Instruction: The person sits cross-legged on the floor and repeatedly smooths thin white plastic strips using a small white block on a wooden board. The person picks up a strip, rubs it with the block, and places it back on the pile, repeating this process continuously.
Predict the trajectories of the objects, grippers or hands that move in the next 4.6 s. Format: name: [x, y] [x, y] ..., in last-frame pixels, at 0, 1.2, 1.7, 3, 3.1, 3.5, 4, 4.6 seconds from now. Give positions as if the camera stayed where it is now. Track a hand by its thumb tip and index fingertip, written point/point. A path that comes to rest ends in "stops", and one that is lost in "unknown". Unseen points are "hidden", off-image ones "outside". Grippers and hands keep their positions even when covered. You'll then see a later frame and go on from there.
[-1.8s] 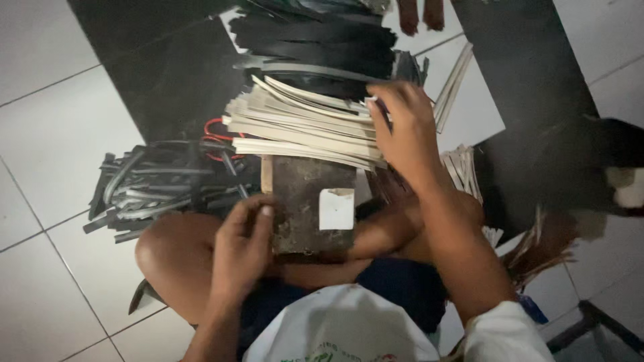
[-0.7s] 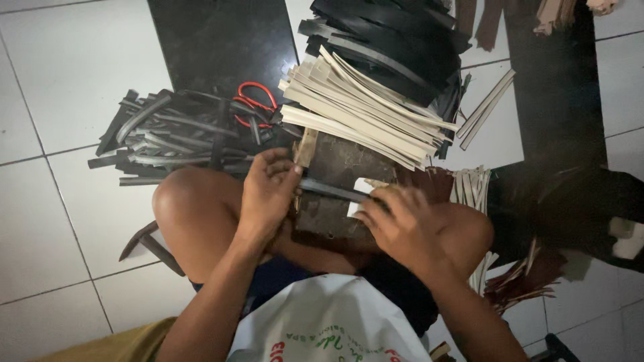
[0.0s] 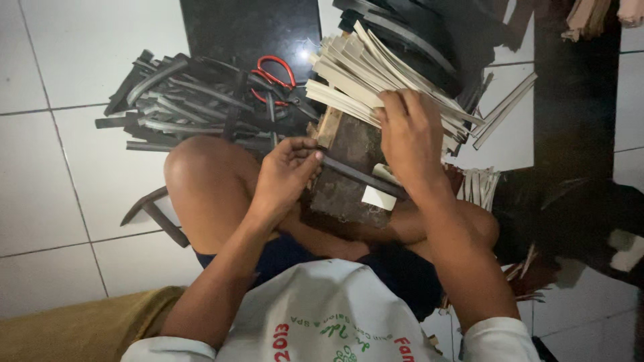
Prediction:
thin white strip: [380, 113] [377, 184] [374, 190] [366, 191] [366, 191] [369, 191] stops
left hand: [323, 151]/[319, 141] [326, 163]/[325, 150] [329, 167]/[326, 156] [322, 171]/[320, 159] [323, 174]/[317, 161] [321, 173]/[315, 161] [318, 172]/[318, 158] [320, 191]/[332, 172]
right hand: [376, 112]/[381, 97] [370, 178]/[371, 180] [364, 183]/[370, 183] [356, 185]/[361, 186] [353, 184]/[358, 186] [351, 183]/[357, 186] [353, 184]/[369, 181] [352, 182]/[371, 183]

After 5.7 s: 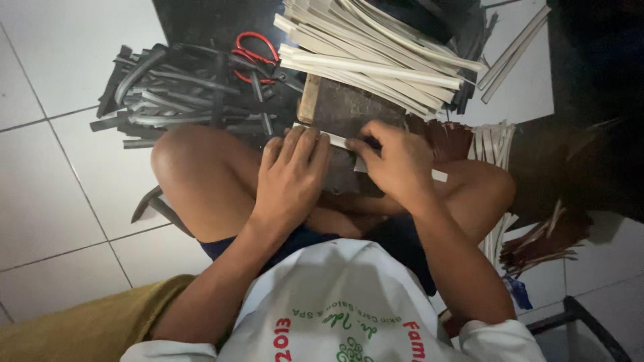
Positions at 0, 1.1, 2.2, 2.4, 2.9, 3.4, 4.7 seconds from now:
thin white strip: [368, 151] [357, 152] [334, 145] [333, 145] [321, 140] [317, 142] [317, 145]
left hand: [324, 160]/[323, 135] [334, 174]/[336, 140] [342, 171]/[345, 140] [364, 194]/[350, 145] [348, 178]/[351, 143] [378, 207]/[360, 145] [394, 213]/[394, 157]
right hand: [349, 143]/[363, 136] [371, 155]/[384, 154] [388, 152]/[392, 146] [387, 153]/[393, 148] [367, 149]/[377, 143] [391, 158]/[397, 152] [396, 162]/[398, 163]

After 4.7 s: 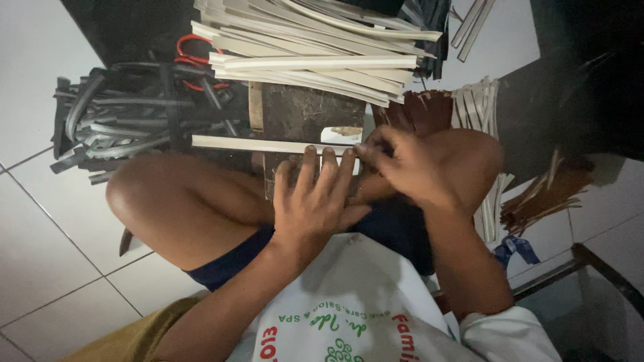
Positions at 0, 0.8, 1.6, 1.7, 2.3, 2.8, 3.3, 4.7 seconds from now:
thin white strip: [276, 147] [289, 135] [330, 138] [327, 137] [460, 35] outside stops
left hand: [364, 208]/[349, 152] [293, 172]/[294, 148] [242, 140]/[219, 118] [254, 143]/[236, 124] [281, 143]/[251, 85] [236, 162]/[236, 142] [239, 157]/[242, 140] [262, 66]/[264, 53]
right hand: [360, 151]/[364, 151] [359, 148]/[365, 150] [405, 152]/[405, 152] [401, 152]/[398, 150] [530, 124]/[528, 116] [501, 43]/[508, 34] outside outside

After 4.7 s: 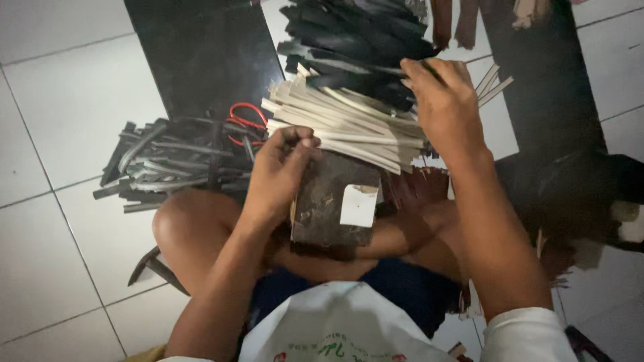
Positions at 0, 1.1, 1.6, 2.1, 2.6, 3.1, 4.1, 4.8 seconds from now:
black strip: [364, 80] [350, 201] hidden hidden hidden hidden hidden hidden
thin white strip: hidden [337, 136] [348, 199] [347, 199] [347, 201] [356, 202] [354, 205] [351, 205]
left hand: [310, 140]/[311, 130] [295, 185]/[291, 170] [288, 186]/[292, 174] [287, 187]/[292, 175] [294, 188]/[293, 174] [293, 190]/[295, 181] [333, 230]/[326, 195] [327, 224]/[329, 197]
right hand: [411, 79]/[407, 67] [360, 154]/[349, 143] [333, 194]/[334, 188] [332, 196]/[333, 189] [331, 196]/[331, 188] [342, 197]/[350, 194] [342, 200]/[350, 193] [359, 205]/[366, 200]

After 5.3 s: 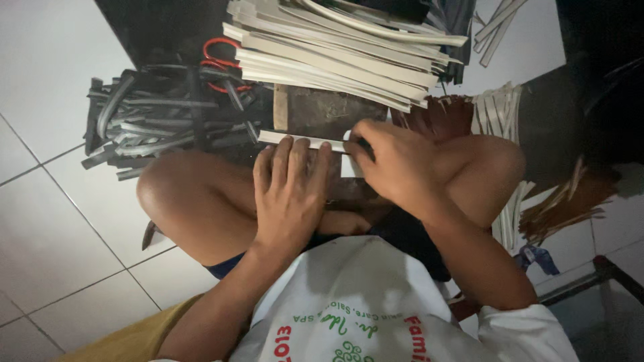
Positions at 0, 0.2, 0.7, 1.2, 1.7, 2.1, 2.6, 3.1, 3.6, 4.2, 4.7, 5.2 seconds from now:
thin white strip: [340, 147] [328, 146] [327, 146] [324, 146] [305, 142] [302, 142] [299, 143] [291, 147] [290, 147] [290, 147] [292, 142] [302, 139]
left hand: [323, 172]/[322, 144] [325, 177]/[324, 143] [331, 175]/[333, 145] [368, 196]/[349, 147] [339, 180]/[339, 147] [352, 188]/[342, 145] [376, 207]/[350, 149] [375, 214]/[356, 154] [373, 216]/[361, 156] [383, 210]/[364, 153] [346, 186]/[352, 156] [274, 159]/[258, 140]
right hand: [350, 147]/[357, 136] [337, 146]/[343, 135] [378, 151]/[381, 143] [377, 152]/[383, 143] [356, 148]/[364, 138] [376, 153]/[382, 141] [383, 154]/[387, 151] [378, 157]/[380, 149] [379, 155]/[386, 150] [373, 155]/[383, 146] [371, 153]/[389, 140] [378, 151]/[390, 143]

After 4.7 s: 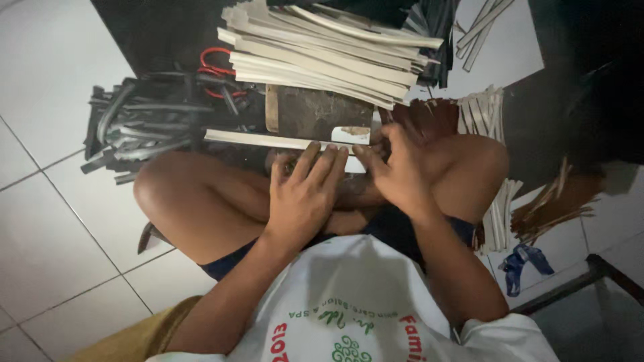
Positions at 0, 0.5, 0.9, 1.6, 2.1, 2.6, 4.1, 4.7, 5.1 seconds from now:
thin white strip: [286, 143] [294, 138] [306, 152] [352, 160] [473, 48] [505, 15] stops
thin white strip: hidden hidden hidden hidden hidden hidden hidden [327, 6] [338, 160]
left hand: [336, 180]/[341, 150] [267, 153]/[251, 135] [341, 180]/[352, 187] [272, 102]/[283, 114] [333, 105]/[340, 84] [262, 151]/[271, 142] [276, 123]/[269, 118] [278, 128]/[272, 118] [274, 138]/[279, 125]
right hand: [360, 149]/[376, 137] [366, 147]/[377, 140] [370, 187]/[373, 175] [424, 226]/[417, 209] [479, 154]/[475, 141] [451, 59]/[457, 45] [335, 166]/[324, 148] [343, 15]/outside [326, 153]/[325, 142]

